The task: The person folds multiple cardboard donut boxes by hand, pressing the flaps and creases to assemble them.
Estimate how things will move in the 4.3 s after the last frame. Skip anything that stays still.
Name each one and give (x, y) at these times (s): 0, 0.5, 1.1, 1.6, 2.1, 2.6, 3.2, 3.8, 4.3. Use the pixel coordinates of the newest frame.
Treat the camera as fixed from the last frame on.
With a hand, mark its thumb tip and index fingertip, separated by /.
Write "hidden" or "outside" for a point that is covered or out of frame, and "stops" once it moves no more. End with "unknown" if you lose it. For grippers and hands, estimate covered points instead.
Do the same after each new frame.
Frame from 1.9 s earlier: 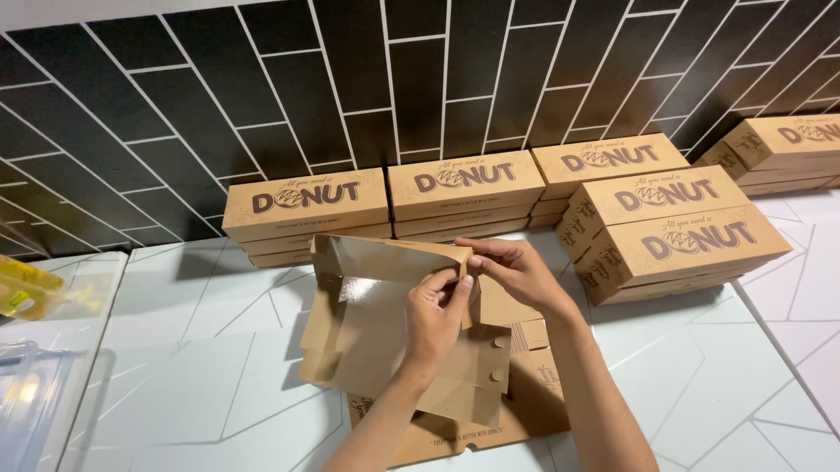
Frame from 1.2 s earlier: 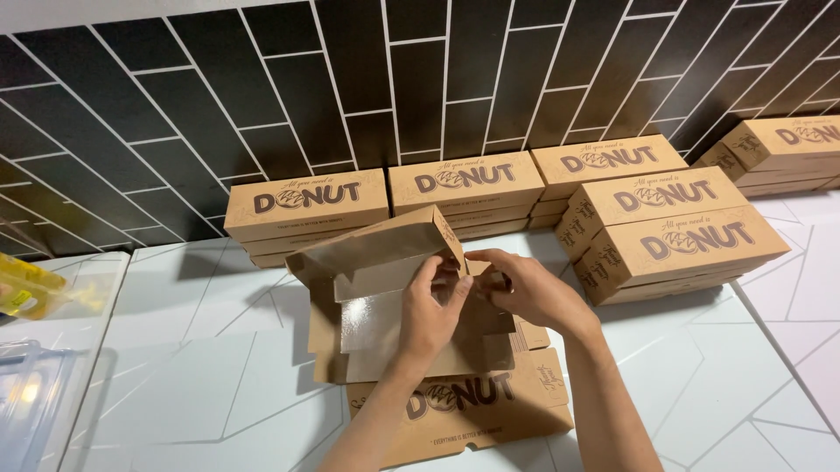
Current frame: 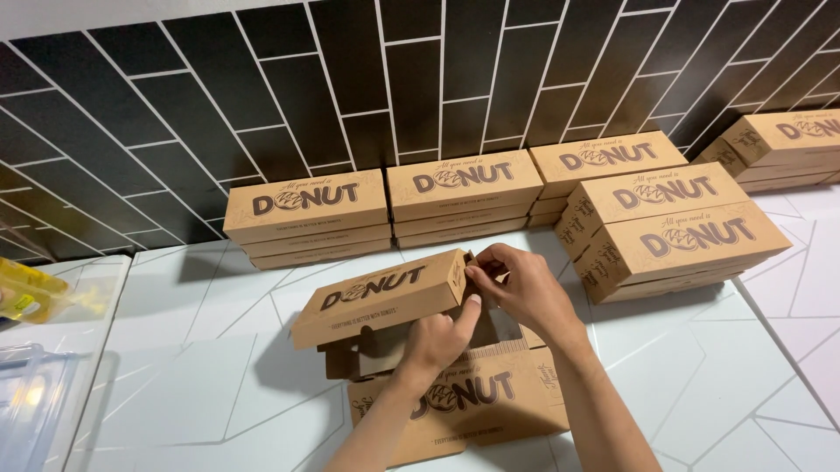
brown cardboard donut box: (391, 305) (389, 306) (387, 307) (385, 301) (381, 292) (368, 289) stops
left hand: (497, 293)/(479, 304) (458, 272)/(451, 290) (453, 263)/(445, 281) (466, 263)/(429, 280) (469, 253)/(435, 267) (458, 262)/(432, 253) (459, 285)/(435, 261) (466, 291)/(450, 270) (465, 287)/(455, 274)
right hand: (466, 275)/(471, 274) (466, 272)/(466, 273) (465, 274)/(462, 269) (465, 274)/(462, 266) (465, 273)/(466, 260) (462, 271)/(460, 258) (471, 279)/(465, 260) (468, 277)/(470, 264) (470, 275)/(478, 268)

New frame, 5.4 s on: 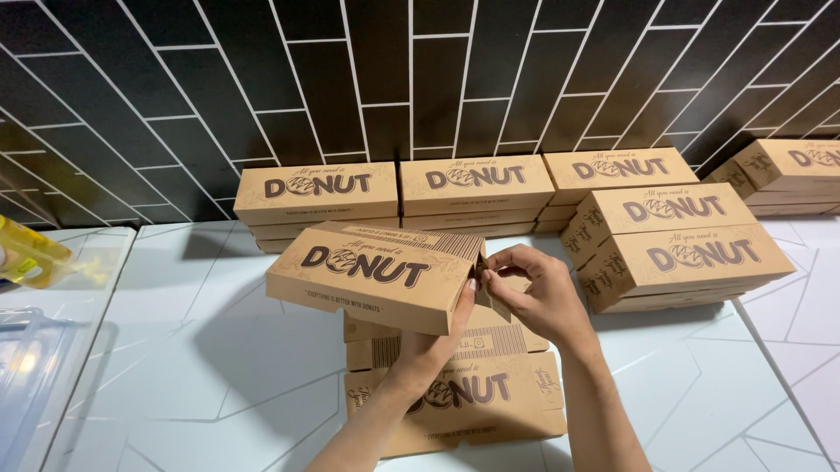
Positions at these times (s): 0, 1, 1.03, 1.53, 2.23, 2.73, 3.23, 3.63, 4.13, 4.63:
left hand: (475, 294)/(465, 268) (456, 302)/(468, 286) (462, 301)/(467, 281) (480, 304)/(467, 267) (478, 299)/(465, 278) (464, 309)/(473, 287) (484, 307)/(468, 267) (458, 313)/(474, 300) (487, 296)/(477, 272) (489, 297)/(471, 266)
right hand: (484, 274)/(486, 276) (482, 276)/(490, 273) (482, 277)/(489, 274) (487, 280)/(489, 279) (490, 276)/(495, 276) (486, 277)/(488, 272) (488, 281)/(489, 276) (489, 281)/(491, 277) (493, 285)/(494, 280) (495, 291)/(493, 286)

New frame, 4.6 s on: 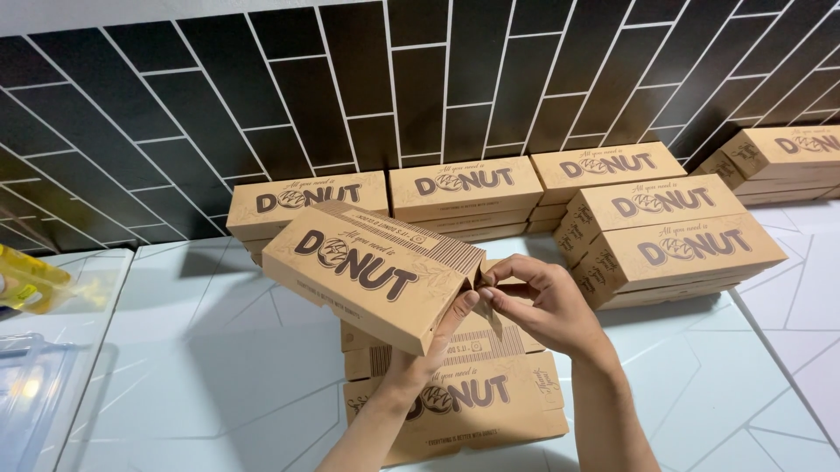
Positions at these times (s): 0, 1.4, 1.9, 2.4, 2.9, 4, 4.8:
brown cardboard donut box: (375, 273) (368, 288) (369, 307) (385, 280) (405, 267) (410, 293) (413, 301)
left hand: (475, 301)/(458, 270) (469, 287)/(463, 262) (477, 303)/(469, 269) (436, 280)/(416, 258) (431, 275)/(431, 271) (490, 302)/(480, 279) (488, 310)/(456, 269)
right hand: (482, 295)/(481, 289) (491, 296)/(479, 285) (489, 280)/(484, 235) (488, 299)/(476, 249) (482, 319)/(450, 286) (499, 276)/(500, 277) (498, 292)/(487, 283)

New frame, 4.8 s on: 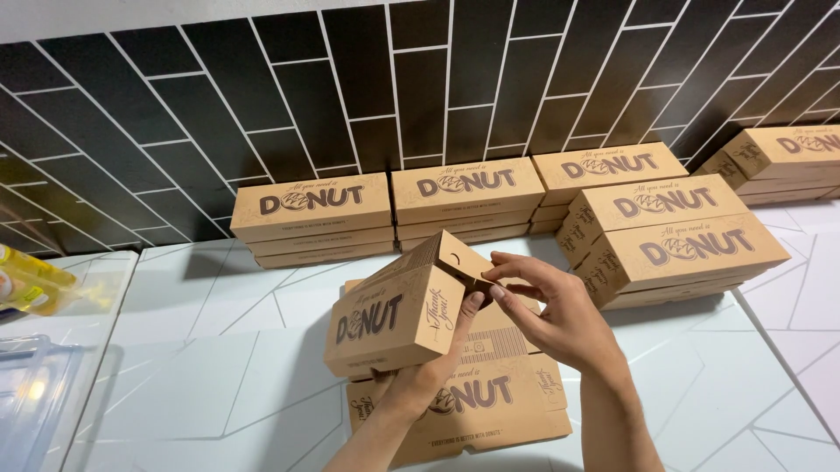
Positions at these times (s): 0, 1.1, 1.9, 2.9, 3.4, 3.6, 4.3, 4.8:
brown cardboard donut box: (409, 302) (407, 302) (417, 300) (438, 297) (456, 297) (447, 303) (503, 283) (457, 296)
left hand: (484, 310)/(453, 269) (489, 302)/(464, 272) (493, 317)/(489, 265) (462, 297)/(463, 339) (448, 289)/(463, 326) (459, 307)/(480, 320) (402, 279)/(326, 225) (388, 271)/(397, 231)
right hand: (494, 292)/(483, 283) (489, 291)/(480, 278) (492, 311)/(493, 232) (481, 300)/(484, 277) (487, 331)/(480, 260) (477, 347)/(463, 287) (625, 240)/(592, 226) (557, 248)/(576, 229)

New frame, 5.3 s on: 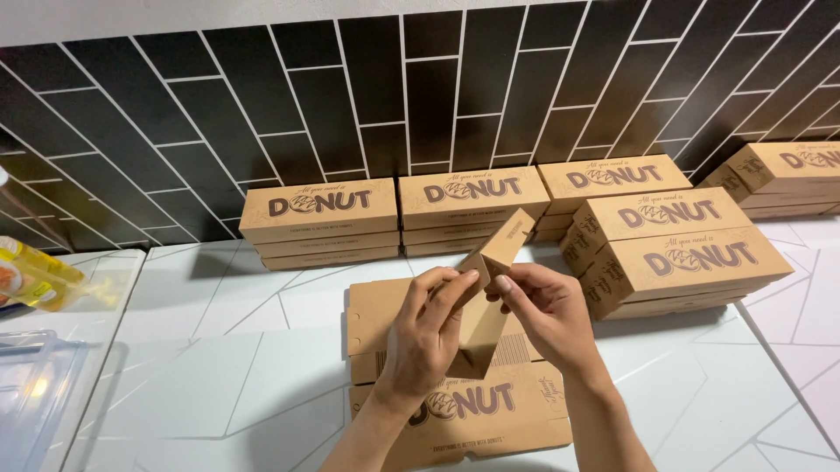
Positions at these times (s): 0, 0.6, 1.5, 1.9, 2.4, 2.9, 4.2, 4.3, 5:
brown cardboard donut box: (483, 295) (498, 301) (500, 312) (500, 313) (499, 320) (502, 323) (502, 322) (507, 322) (519, 294)
left hand: (462, 301)/(469, 271) (462, 299)/(465, 282) (471, 301)/(470, 285) (482, 310)/(476, 285) (470, 313)/(475, 294) (477, 309)/(482, 290) (473, 298)/(488, 275) (488, 315)/(491, 269) (489, 323)/(448, 255)
right hand: (498, 284)/(487, 284) (481, 296)/(476, 294) (484, 299)/(482, 297) (492, 298)/(487, 298) (495, 303)/(479, 296) (488, 312)/(471, 300) (487, 295)/(486, 328) (507, 278)/(514, 318) (508, 280)/(485, 282)

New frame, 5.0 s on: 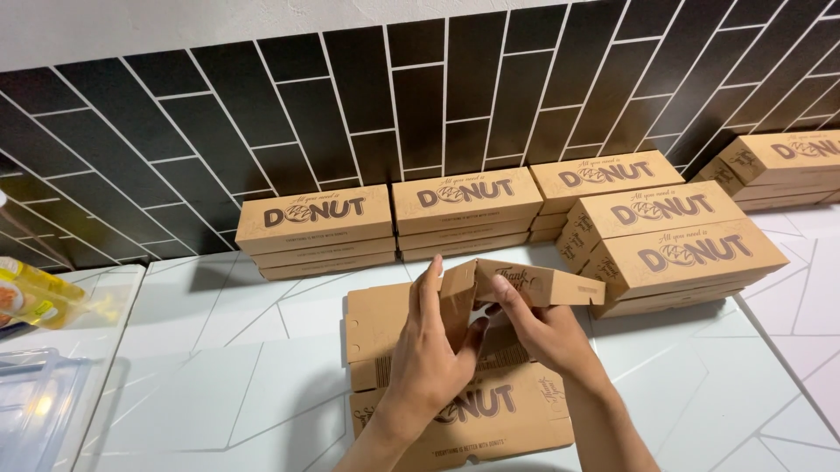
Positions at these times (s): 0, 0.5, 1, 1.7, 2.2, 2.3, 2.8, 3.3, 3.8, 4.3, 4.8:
brown cardboard donut box: (509, 295) (534, 282) (502, 290) (555, 251) (552, 251) (551, 253) (551, 261) (507, 287) (516, 280) (519, 281) (526, 285)
left hand: (481, 325)/(438, 258) (461, 342)/(487, 275) (458, 304)/(447, 273) (465, 304)/(456, 288) (463, 308)/(461, 300) (462, 308)/(461, 298) (463, 308)/(462, 293) (468, 312)/(458, 291) (462, 308)/(451, 290) stops
right hand: (498, 281)/(476, 283) (529, 266)/(530, 270) (499, 282)/(500, 282) (477, 295)/(482, 268) (479, 317)/(477, 300) (477, 318)/(476, 302) (478, 316)/(477, 293) (481, 309)/(489, 298) (476, 318)/(473, 302) stops

